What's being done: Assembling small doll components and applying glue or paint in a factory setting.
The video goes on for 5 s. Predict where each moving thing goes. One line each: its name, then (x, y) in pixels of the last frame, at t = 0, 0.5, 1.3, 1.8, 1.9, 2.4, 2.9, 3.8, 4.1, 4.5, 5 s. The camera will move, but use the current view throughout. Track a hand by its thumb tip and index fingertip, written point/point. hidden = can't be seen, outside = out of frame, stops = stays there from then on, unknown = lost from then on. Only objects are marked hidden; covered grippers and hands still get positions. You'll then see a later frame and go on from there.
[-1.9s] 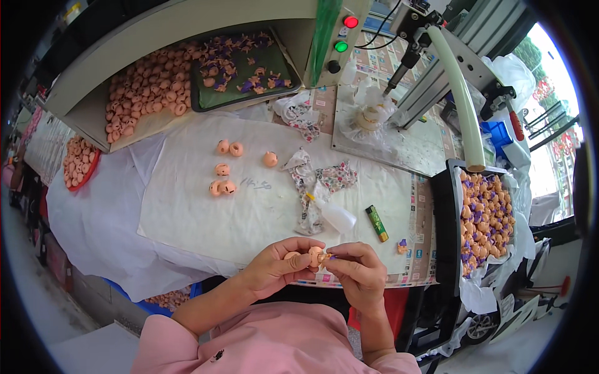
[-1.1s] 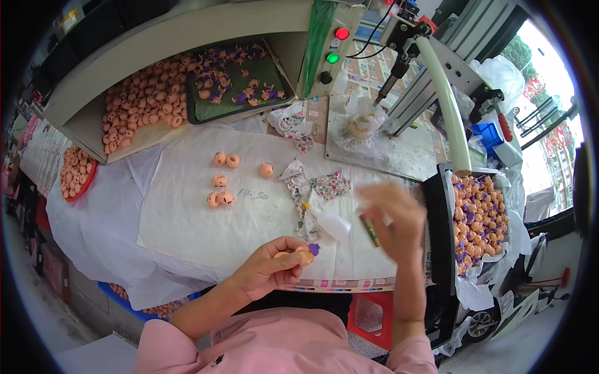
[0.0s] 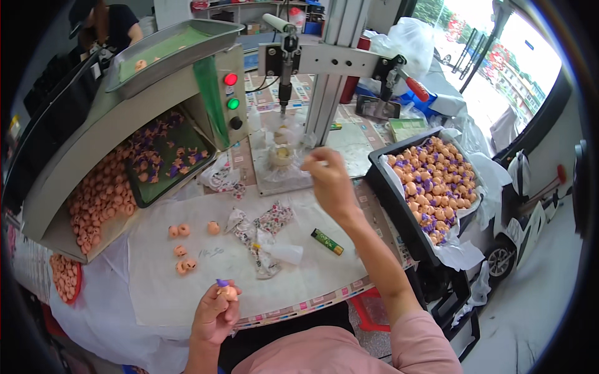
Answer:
white glue bottle with yellow nozzle: (285, 253) (285, 253) (285, 253) (285, 253) (285, 253) (285, 253) (304, 262) (297, 281) (301, 283) stops
cream press lever: (278, 23) (278, 23) (278, 23) outside (354, 6) (318, 99) stops
small peach and purple doll: (226, 291) (234, 224) (280, 150) stops
peach doll head: hidden hidden hidden hidden (240, 225) (213, 275) (219, 283) (225, 285) stops
left hand: (224, 300)/(230, 284) (242, 229)/(246, 226) (285, 151)/(275, 145) (246, 196)/(250, 192) (241, 215)/(247, 211) (196, 271)/(215, 262) (211, 288)/(219, 270) (218, 289)/(226, 276) stops
right hand: (318, 172)/(307, 167) (440, 202)/(440, 196) (345, 194)/(338, 187) outside outside (273, 244)/(269, 223) (267, 287)/(276, 268) (248, 302)/(263, 281) (253, 305)/(268, 283) stops

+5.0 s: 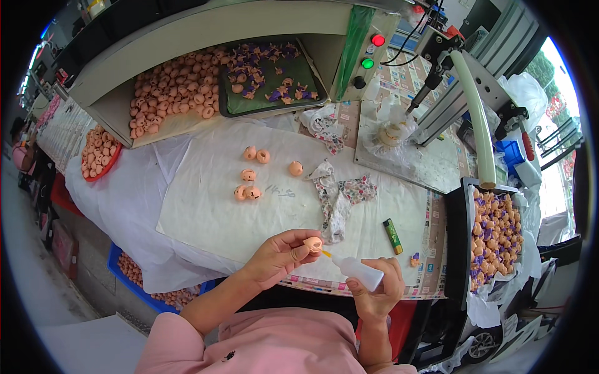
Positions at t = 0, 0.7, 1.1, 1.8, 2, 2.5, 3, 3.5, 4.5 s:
white glue bottle with yellow nozzle: (361, 273) (369, 270) (352, 231) (356, 224) stops
peach doll head: (314, 244) (314, 245) (315, 248) (339, 262) (340, 265) (339, 269) (342, 267) (343, 259) (312, 242)
purple doll body: (415, 259) (415, 259) (415, 259) (415, 259) (411, 261) (347, 270) (352, 268) (351, 252) (306, 228)
left hand: (306, 247)/(319, 234) (309, 251)/(320, 233) (312, 255)/(322, 235) (342, 255)/(356, 254) (343, 262)/(355, 256) (337, 270)/(348, 259) (341, 263)/(347, 261) (335, 255)/(346, 250) (316, 246)/(325, 233)
right hand: (343, 278)/(366, 262) (355, 273)/(375, 261) (354, 236)/(366, 228) (431, 264)/(438, 255) (417, 263)/(420, 254) (353, 274)/(361, 263) (351, 269)/(357, 261) (377, 234)/(374, 227) (406, 149)/(400, 140)

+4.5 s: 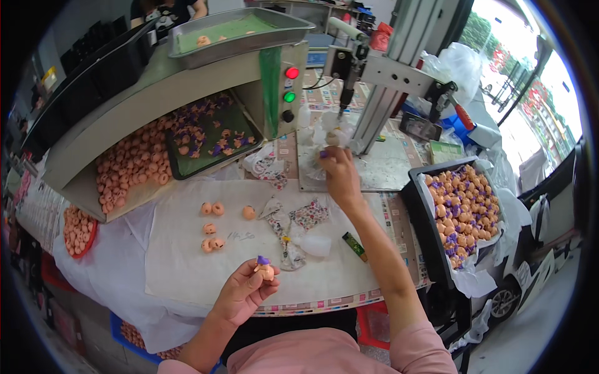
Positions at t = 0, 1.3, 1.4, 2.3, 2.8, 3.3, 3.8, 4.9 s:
peach doll head: (265, 272) (327, 156) stops
purple doll body: (263, 261) (329, 149) (328, 149) hidden hidden hidden hidden hidden
left hand: (258, 275)/(266, 263) (333, 158)/(329, 149) (333, 158)/(328, 149) (282, 175)/(284, 163) (268, 286)/(271, 274) (265, 331)/(267, 323) (249, 343)/(251, 338) (212, 324)/(214, 318)
right hand: (327, 167)/(319, 160) (401, 213)/(395, 206) (400, 163)/(398, 150) (359, 214)/(365, 189) (312, 270)/(317, 251) (357, 280)/(366, 264) (354, 295)/(354, 289) (324, 281)/(333, 285)

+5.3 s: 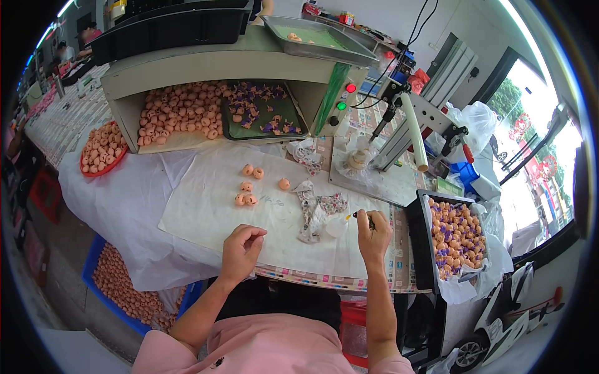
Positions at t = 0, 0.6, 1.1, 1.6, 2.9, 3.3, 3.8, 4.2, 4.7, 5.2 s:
white glue bottle with yellow nozzle: (336, 226) (336, 226) (336, 226) (336, 226) (336, 226) (339, 229) (348, 244) (343, 250) (338, 248) (325, 247)
green lighter: (365, 219) (366, 219) (366, 222) (365, 223) (363, 235) stops
peach doll head: (284, 184) (284, 184) (284, 184) (284, 184) (284, 184) (284, 184) (284, 184) (283, 201) (283, 223) (271, 226)
pair of peach doll heads: (253, 172) (253, 172) (253, 172) (253, 172) hidden hidden hidden hidden hidden (262, 245)
left hand: (260, 239)/(263, 235) (260, 238)/(263, 234) (260, 242)/(262, 236) (257, 228)/(259, 224) (306, 186)/(312, 171) (297, 185)/(305, 177) (298, 196)/(308, 184) (307, 217)/(313, 207) (300, 205)/(302, 199) (274, 196)/(286, 199)
right hand: (362, 213)/(364, 221) (363, 213)/(366, 221) (363, 216)/(367, 224) (363, 211)/(368, 213) (353, 231)/(371, 209) (346, 223)/(357, 209) (354, 232)/(361, 220) (349, 236)/(355, 224) (343, 233)/(351, 220) (320, 228)/(329, 212)

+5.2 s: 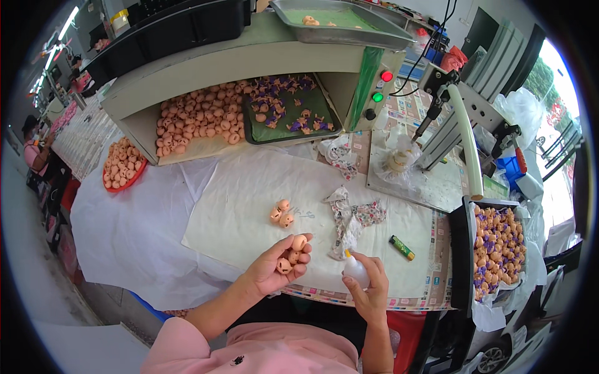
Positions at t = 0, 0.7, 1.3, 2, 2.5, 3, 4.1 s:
white glue bottle with yellow nozzle: (356, 271) (371, 283) (366, 284) (365, 285) (371, 285) (368, 289) (360, 240)
peach doll head: (299, 242) (323, 255) (329, 260) (331, 260) (333, 261) (334, 261) (258, 220)
pair of peach doll heads: (289, 262) (302, 276) (310, 279) (310, 278) (312, 278) (311, 279) (247, 242)
left hand: (290, 236)/(307, 237) (313, 255)/(327, 249) (316, 254)/(333, 257) (318, 254)/(333, 257) (321, 259)/(334, 256) (322, 261)/(334, 253) (248, 217)/(268, 219)
right hand: (343, 277)/(356, 257) (356, 285)/(375, 273) (354, 285)/(371, 272) (355, 284)/(371, 273) (362, 283)/(378, 274) (360, 286)/(374, 277) (338, 202)/(339, 189)

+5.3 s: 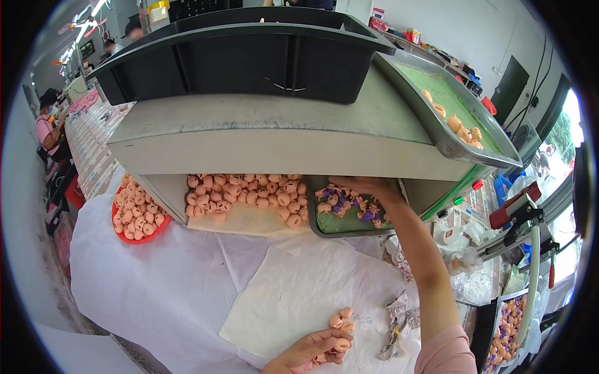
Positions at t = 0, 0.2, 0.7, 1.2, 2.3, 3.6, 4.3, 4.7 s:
cream press lever: (533, 285) (533, 285) (533, 285) (533, 285) (533, 285) (573, 237) (535, 192) (535, 192)
peach doll head: (342, 344) (345, 352) (366, 365) outside outside outside outside outside
pair of peach doll heads: (321, 357) (323, 366) outside outside outside outside hidden hidden
handful of purple doll bodies: hidden (341, 180) (412, 244) (453, 341) stops
purple doll body: hidden hidden hidden hidden (449, 370) outside outside outside
left hand: (334, 339)/(348, 342) (335, 349)/(352, 346) (357, 364)/(371, 356) outside outside outside outside outside
right hand: (334, 181)/(338, 163) (335, 193)/(339, 170) (429, 275)/(430, 257) (461, 356)/(470, 344) outside/(452, 371) unknown

